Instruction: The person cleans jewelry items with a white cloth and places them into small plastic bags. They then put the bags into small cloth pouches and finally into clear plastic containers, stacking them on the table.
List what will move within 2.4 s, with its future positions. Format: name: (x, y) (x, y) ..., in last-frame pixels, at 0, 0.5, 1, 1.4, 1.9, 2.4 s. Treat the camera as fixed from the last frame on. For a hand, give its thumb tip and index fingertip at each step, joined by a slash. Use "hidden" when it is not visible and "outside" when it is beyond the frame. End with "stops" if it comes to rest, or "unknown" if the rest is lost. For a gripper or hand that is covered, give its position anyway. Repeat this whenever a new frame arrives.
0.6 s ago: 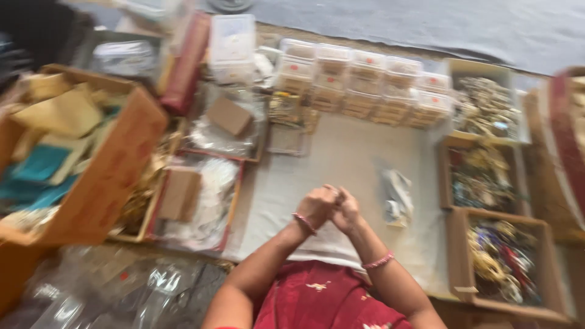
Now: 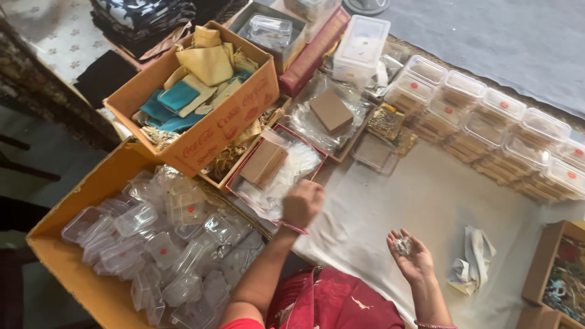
small silver jewelry pieces: (400, 245) (402, 246) (383, 240) (391, 240) stops
small clear plastic bag: hidden hidden (349, 210) (394, 222) (392, 237) (391, 237)
left hand: (323, 191)/(319, 189) (296, 191)/(289, 188) (338, 194)/(340, 194) (393, 219)/(394, 203) (389, 261)/(407, 225) (391, 261)/(405, 222)
right hand: (413, 237)/(401, 230) (412, 237)/(400, 231) (394, 230)/(385, 225) (400, 230)/(394, 226) (399, 234)/(392, 232) (401, 233)/(393, 231)

